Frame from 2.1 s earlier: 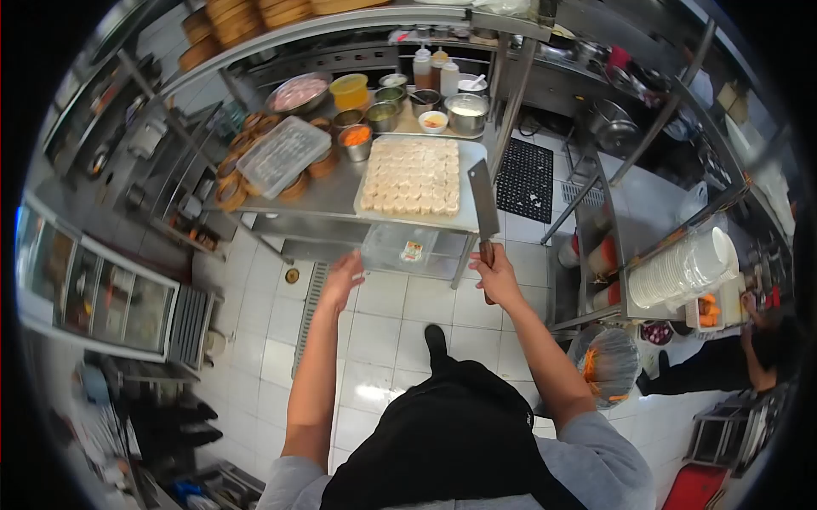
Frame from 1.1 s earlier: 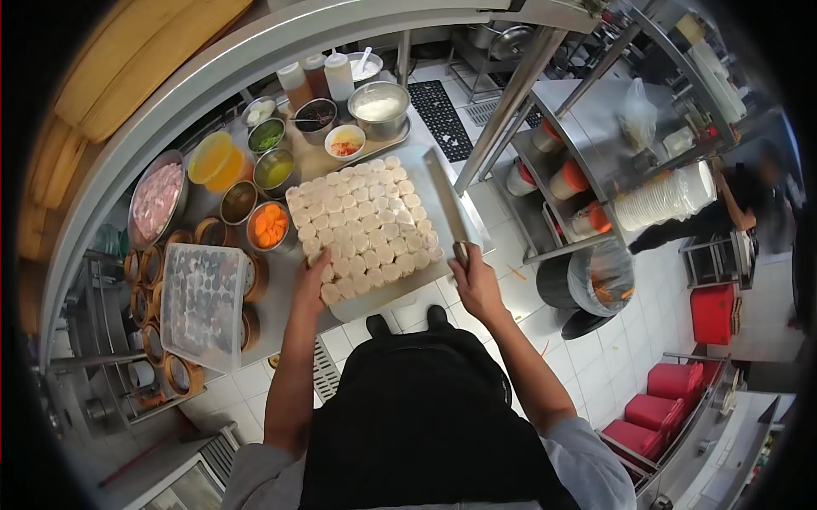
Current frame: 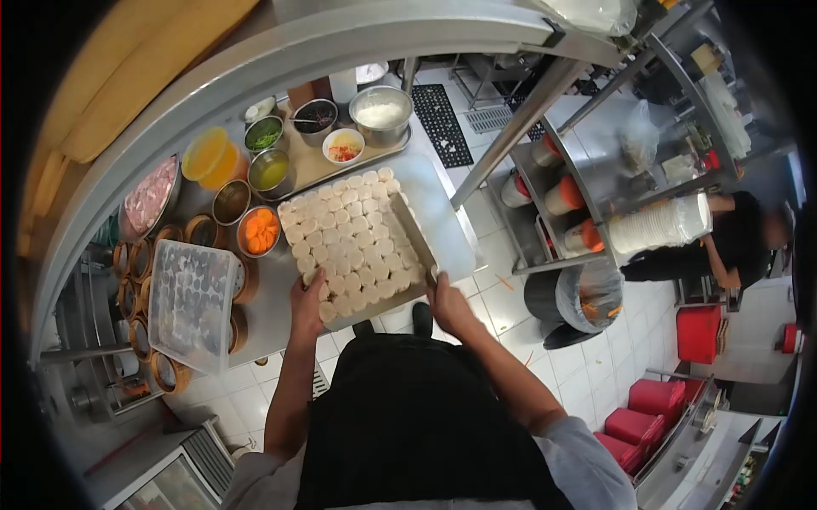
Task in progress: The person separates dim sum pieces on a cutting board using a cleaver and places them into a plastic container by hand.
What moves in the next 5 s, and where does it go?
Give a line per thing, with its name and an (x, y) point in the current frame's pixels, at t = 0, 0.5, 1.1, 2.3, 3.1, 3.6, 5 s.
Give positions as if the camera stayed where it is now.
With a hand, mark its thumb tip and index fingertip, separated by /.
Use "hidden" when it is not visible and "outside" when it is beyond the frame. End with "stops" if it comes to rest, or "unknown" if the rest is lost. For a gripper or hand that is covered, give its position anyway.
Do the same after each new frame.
steel cleaver: (415, 240) (417, 218) (456, 227) (464, 217) (411, 231) (385, 231) (380, 234)
block of stuck-together dim sum: (352, 242) (352, 246) (362, 249) (360, 260) (345, 277) (339, 283) (335, 284)
left hand: (323, 268)/(323, 264) (328, 274)/(325, 272) (330, 280)/(329, 278) (321, 289)/(321, 288) (313, 301)/(310, 295) (325, 300)/(314, 294) (323, 292)/(317, 286)
right hand: (424, 287)/(438, 281) (426, 266)/(442, 263) (446, 279)/(457, 274) (445, 283)/(458, 274) (429, 285)/(438, 276) (410, 286)/(423, 277) (401, 281)/(414, 268)

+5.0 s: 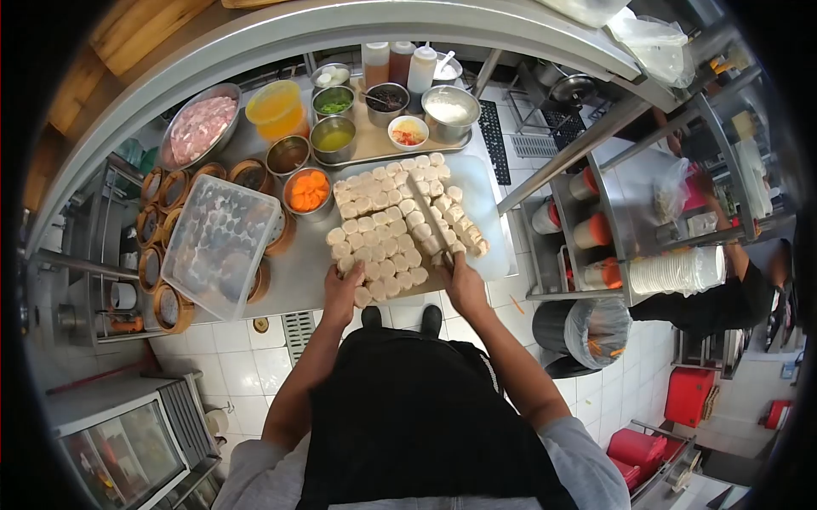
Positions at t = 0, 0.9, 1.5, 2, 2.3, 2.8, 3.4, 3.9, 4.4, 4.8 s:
steel cleaver: (429, 219) (408, 238) (406, 237) (415, 231) (420, 233) (490, 195) (408, 237) (409, 226) (406, 211) (402, 226)
block of stuck-together dim sum: (377, 255) (372, 256) (370, 251) (367, 241) (368, 239) (375, 240) (369, 240) (367, 240) (356, 240) (352, 241)
left hand: (361, 261)/(354, 256) (364, 258)/(355, 257) (362, 256)/(353, 260) (348, 243)/(336, 240) (355, 247)/(346, 237) (358, 236)/(352, 227) (359, 233)/(354, 226) (357, 227)/(349, 221) (356, 227)/(345, 217) (347, 230)/(335, 221)
right hand: (439, 269)/(454, 259) (419, 283)/(432, 274) (410, 290)/(425, 277) (404, 281)/(408, 281) (406, 284)/(405, 282) (443, 260)/(453, 262) (412, 289)/(424, 284) (408, 272)/(421, 267) (410, 270)/(422, 264) (402, 280)/(415, 281)

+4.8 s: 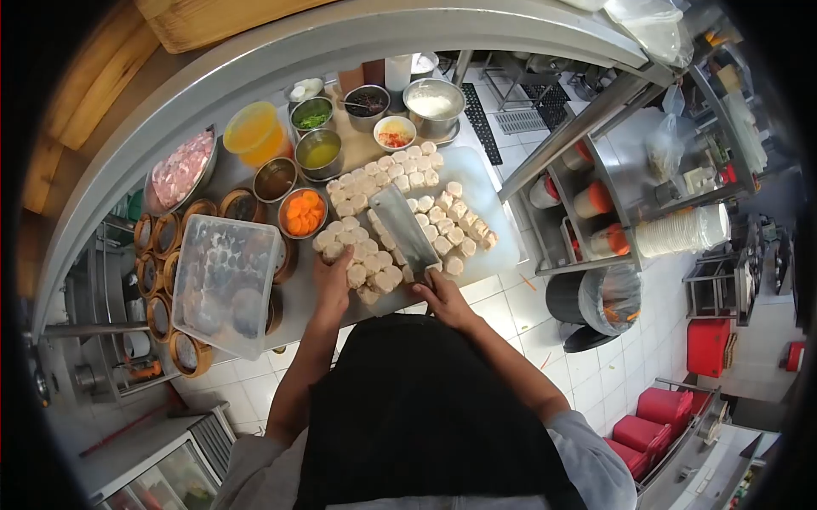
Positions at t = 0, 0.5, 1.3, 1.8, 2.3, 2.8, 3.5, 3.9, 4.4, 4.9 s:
steel cleaver: (406, 233) (405, 232) (269, 203) (408, 247) (390, 274) (374, 277) (435, 242) (389, 265) (376, 260) (379, 266)
block of stuck-together dim sum: (357, 256) (318, 265) (276, 361) (326, 285) (348, 314) (352, 318) (298, 315) stops
single dim sum piece: (368, 295) (368, 295) (307, 269) (221, 235) stops
small clump of dim sum pieces: hidden hidden hidden hidden hidden (371, 264) (371, 264) (368, 269) (360, 276) (362, 275)
left hand: (351, 247)/(337, 239) (308, 269)/(298, 252) (283, 356)/(280, 341) (320, 278)/(321, 265) (328, 310)/(328, 299) (342, 313)/(332, 305) (357, 269)/(364, 237) (375, 279)/(362, 261) (371, 280)/(358, 268) (372, 278)/(358, 266)
right hand: (416, 288)/(429, 286) (409, 300)/(421, 294) (294, 287)/(301, 247) (429, 307)/(441, 300) (424, 322)/(426, 302) (410, 312)/(413, 299) (443, 306)/(452, 298) (409, 308)/(419, 304) (396, 300)/(406, 292) (401, 301)/(409, 293)

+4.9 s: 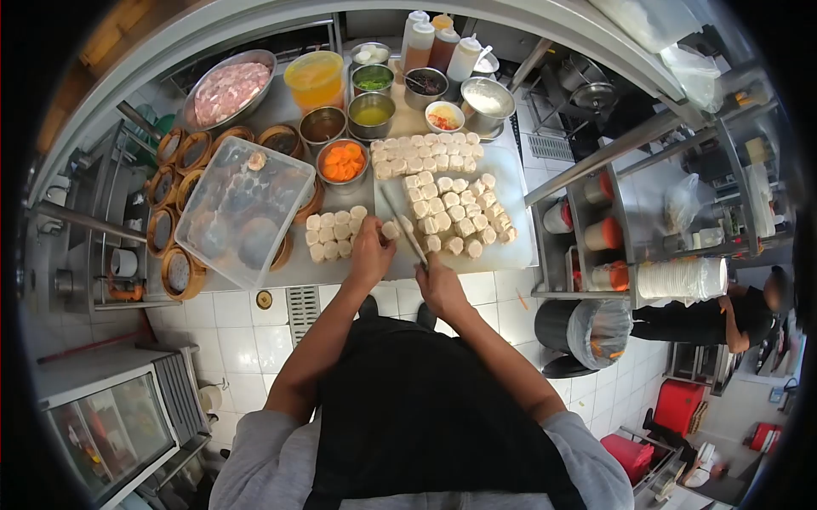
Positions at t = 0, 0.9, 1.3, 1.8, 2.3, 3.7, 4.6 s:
steel cleaver: (405, 228) (463, 231) (452, 229) (416, 245) (487, 192) (459, 224) (420, 231)
block of stuck-together dim sum: (334, 235) (334, 235) (338, 232) (347, 226) (382, 227) stops
small clump of dim sum pieces: (389, 229) (336, 198) (222, 170) stops
left hand: (392, 241)/(383, 225) (349, 207)/(333, 186) (333, 247)/(306, 228) (338, 224)/(327, 224) (375, 235)/(362, 230) (370, 238)/(373, 242) (374, 234)/(374, 240)
right hand: (417, 267)/(426, 262) (464, 278)/(469, 286) (447, 291)/(454, 280) (421, 290)/(424, 295) (447, 263)/(452, 265) (422, 265)/(429, 261) (413, 268)/(426, 266)

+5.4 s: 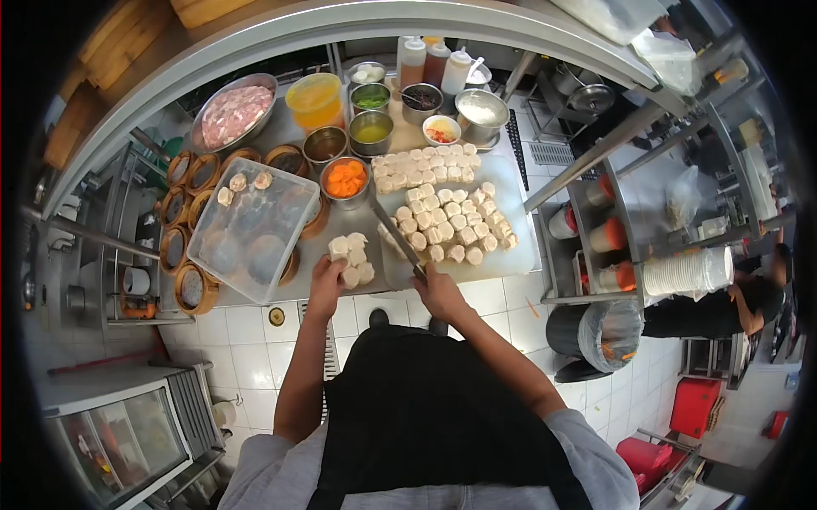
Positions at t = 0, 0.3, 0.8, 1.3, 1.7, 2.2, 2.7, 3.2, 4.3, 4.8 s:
steel cleaver: (397, 237) (426, 202) (428, 189) (436, 187) (424, 226) (393, 227) (398, 204) (395, 187) (421, 251) (393, 218)
block of stuck-together dim sum: (351, 259) (367, 255) (381, 229) (386, 240) (395, 259) (399, 268) (400, 268) (401, 266) (377, 267) (402, 260)
left hand: (343, 262)/(346, 251) (353, 248)/(371, 236) (368, 223)/(377, 217) (379, 231)/(385, 231) (393, 284)/(377, 251) (404, 290)/(387, 262) (405, 290)/(387, 264) (404, 291)/(388, 264) (383, 285)/(369, 257) (405, 280)/(387, 253)
right hand: (412, 279)/(425, 272) (423, 258)/(429, 254) (415, 237)/(420, 240) (435, 244)/(440, 243) (426, 299)/(435, 291) (412, 271)/(421, 268) (406, 264)/(420, 257) (407, 252)/(418, 247) (429, 277)/(442, 275) (412, 267)/(423, 263)

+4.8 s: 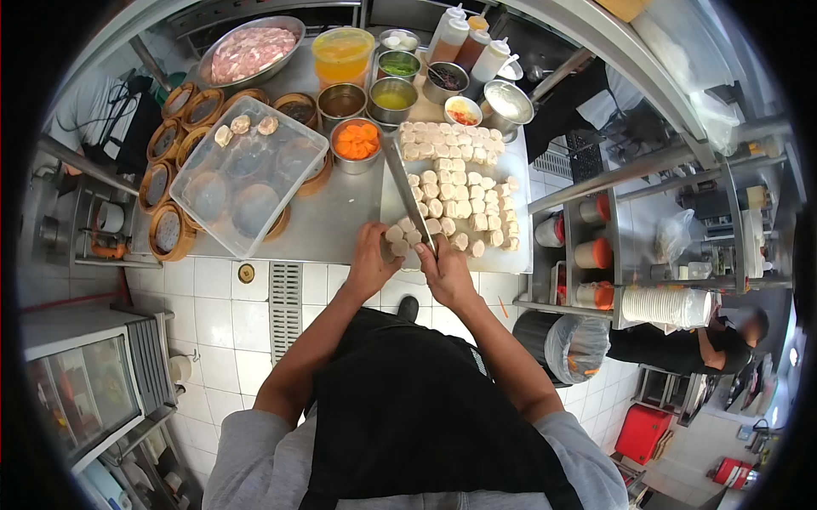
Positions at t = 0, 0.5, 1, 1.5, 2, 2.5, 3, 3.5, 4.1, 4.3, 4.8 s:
steel cleaver: (406, 191) (404, 204) (408, 222) (393, 226) (398, 221) (449, 221) (450, 225) (414, 209) (455, 207) (477, 214) (489, 230)
block of stuck-together dim sum: (403, 237) (395, 243) (389, 245) (390, 253) (391, 251) (332, 208) (242, 141) stops
pair of dim sum pieces: hidden hidden (422, 229) (422, 229) (422, 229) (422, 229) (433, 234) (411, 243) (420, 235) (356, 200) (249, 155)
left hand: (400, 258)/(388, 227) (400, 261)/(388, 228) (388, 262)/(381, 238) (393, 264)/(381, 246) (393, 263)/(382, 237) (353, 211)/(331, 192) (404, 241)/(416, 220) (401, 259)/(392, 239) (424, 252)/(417, 227) (369, 208)/(351, 192) (423, 240)/(442, 224)
right hand: (416, 246)/(427, 244) (412, 242)/(418, 258) (417, 272)/(425, 282) (405, 273)/(415, 275) (408, 269)/(418, 271) (450, 273)/(452, 286) (452, 280)/(454, 290) (421, 265)/(433, 266) (456, 260)/(456, 259) (475, 266)/(473, 279) (486, 283)/(480, 291)

